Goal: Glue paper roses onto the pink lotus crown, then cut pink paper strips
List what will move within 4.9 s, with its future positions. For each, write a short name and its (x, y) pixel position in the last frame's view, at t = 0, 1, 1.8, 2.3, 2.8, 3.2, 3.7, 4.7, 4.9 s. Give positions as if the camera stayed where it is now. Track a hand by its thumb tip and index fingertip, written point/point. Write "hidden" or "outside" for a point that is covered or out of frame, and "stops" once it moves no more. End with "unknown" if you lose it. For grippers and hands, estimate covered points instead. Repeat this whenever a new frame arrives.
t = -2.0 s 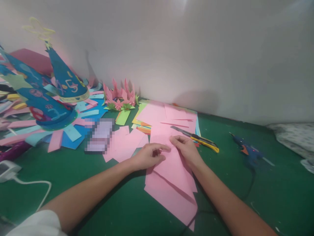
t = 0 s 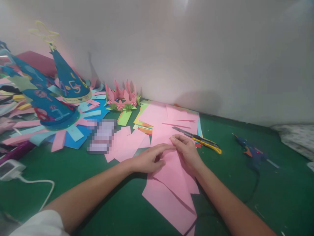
pink paper sheet: (172, 185) (171, 186) (170, 186) (170, 161) (169, 160) (168, 159) stops
left hand: (163, 162)/(177, 147) (165, 163)/(177, 153) (166, 164)/(178, 155) (161, 146)/(163, 140) (157, 147)/(159, 139) (159, 171)/(159, 142) unknown
right hand: (172, 138)/(173, 140) (171, 139)/(173, 144) (173, 140)/(178, 144) (169, 140)/(170, 133) (164, 153)/(158, 146) (164, 153)/(156, 148) (162, 155)/(155, 150) stops

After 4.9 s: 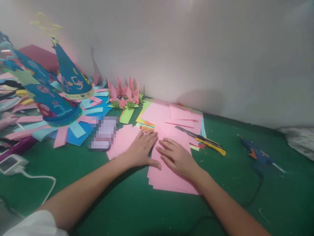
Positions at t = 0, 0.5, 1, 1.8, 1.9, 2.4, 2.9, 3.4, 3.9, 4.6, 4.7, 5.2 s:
left hand: (163, 165)/(160, 138) (157, 141)/(159, 139) (155, 144)/(160, 139) (160, 153)/(159, 141) (160, 153)/(159, 140) (160, 154)/(158, 143) (159, 152)/(156, 130) (163, 146)/(156, 148) (162, 145)/(156, 149) (162, 146)/(157, 148) (162, 147)/(158, 147) (160, 148)/(165, 141)
right hand: (162, 155)/(155, 149) (163, 155)/(156, 149) (163, 155)/(156, 149) (165, 149)/(159, 143) (164, 147)/(158, 140) (163, 138)/(158, 133) (160, 129)/(162, 131) (165, 129)/(167, 132) (166, 128)/(170, 133) (166, 128)/(168, 132) (166, 128)/(168, 132) (166, 127)/(166, 130)

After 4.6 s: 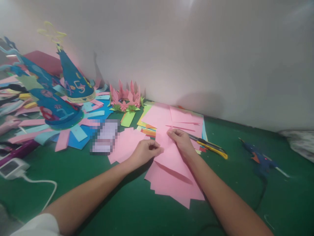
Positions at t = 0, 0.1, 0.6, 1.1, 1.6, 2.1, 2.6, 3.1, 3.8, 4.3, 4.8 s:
pink paper sheet: (172, 167) (172, 166) (173, 167) (173, 169) (170, 156) stops
left hand: (164, 150)/(159, 152) (163, 150)/(159, 150) (161, 152)/(166, 145) (162, 154)/(170, 146) (157, 146)/(162, 138) (156, 146)/(161, 139) (156, 146)/(157, 147) (158, 147)/(163, 140) (160, 154)/(163, 137) (161, 153)/(163, 137) (167, 152)/(172, 151)
right hand: (168, 131)/(170, 136) (167, 131)/(170, 136) (168, 131)/(168, 133) (171, 129)/(169, 130) (166, 134)/(166, 128) (166, 153)/(158, 148) (166, 154)/(156, 149) (166, 153)/(157, 149) (166, 145)/(165, 149) (183, 161)/(179, 163) (179, 154)/(176, 156)

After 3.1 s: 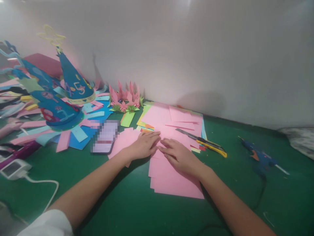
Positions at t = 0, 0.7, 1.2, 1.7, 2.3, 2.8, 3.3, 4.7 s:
pink paper sheet: (169, 154) (168, 154) (169, 153) (170, 154) (168, 154) (165, 152) (184, 135) (198, 130)
left hand: (157, 147)/(163, 140) (160, 153)/(162, 136) (160, 152)/(162, 136) (166, 151)/(171, 150) (171, 145)/(170, 147) (163, 136)/(163, 142) (166, 123)/(166, 125) (163, 138)/(161, 142)
right hand: (165, 152)/(156, 149) (166, 144)/(165, 148) (182, 160)/(178, 162) (178, 153)/(176, 154) (180, 153)/(179, 155) (183, 153)/(182, 156) unknown

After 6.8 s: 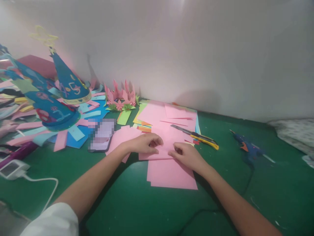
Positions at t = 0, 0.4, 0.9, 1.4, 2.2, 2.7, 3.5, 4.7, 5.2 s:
left hand: (158, 153)/(162, 146) (160, 148)/(165, 149) (160, 151)/(165, 150) (158, 149)/(166, 152) (159, 150)/(164, 152) (160, 148)/(164, 152) (159, 148)/(163, 153) (157, 148)/(162, 152) (160, 149)/(165, 152)
right hand: (170, 152)/(180, 154) (170, 151)/(179, 154) (170, 152)/(179, 154) (170, 150)/(179, 154) (163, 162)/(156, 160) (162, 161)/(154, 158) (158, 166)/(150, 159) (152, 168)/(144, 163) (170, 165)/(162, 164)

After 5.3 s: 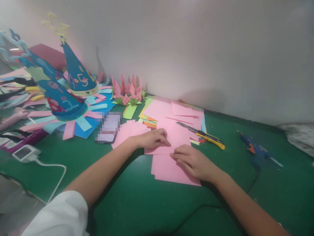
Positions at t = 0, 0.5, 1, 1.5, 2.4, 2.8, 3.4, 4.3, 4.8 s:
yellow and black utility knife: (206, 136) (206, 136) (201, 135) (203, 143) (201, 146) (204, 148) (202, 151) (196, 153) (194, 155)
left hand: (165, 144)/(171, 148) (166, 155)/(171, 147) (165, 155)/(176, 137) (167, 154)/(170, 148) (166, 142)/(170, 143) stops
right hand: (178, 161)/(170, 159) (195, 149)/(191, 149) (206, 138)/(200, 129) (198, 145)/(188, 139) (194, 148)/(182, 145) (194, 149)/(183, 147) (190, 151)/(179, 147) (184, 152)/(173, 148) (182, 153)/(173, 151)

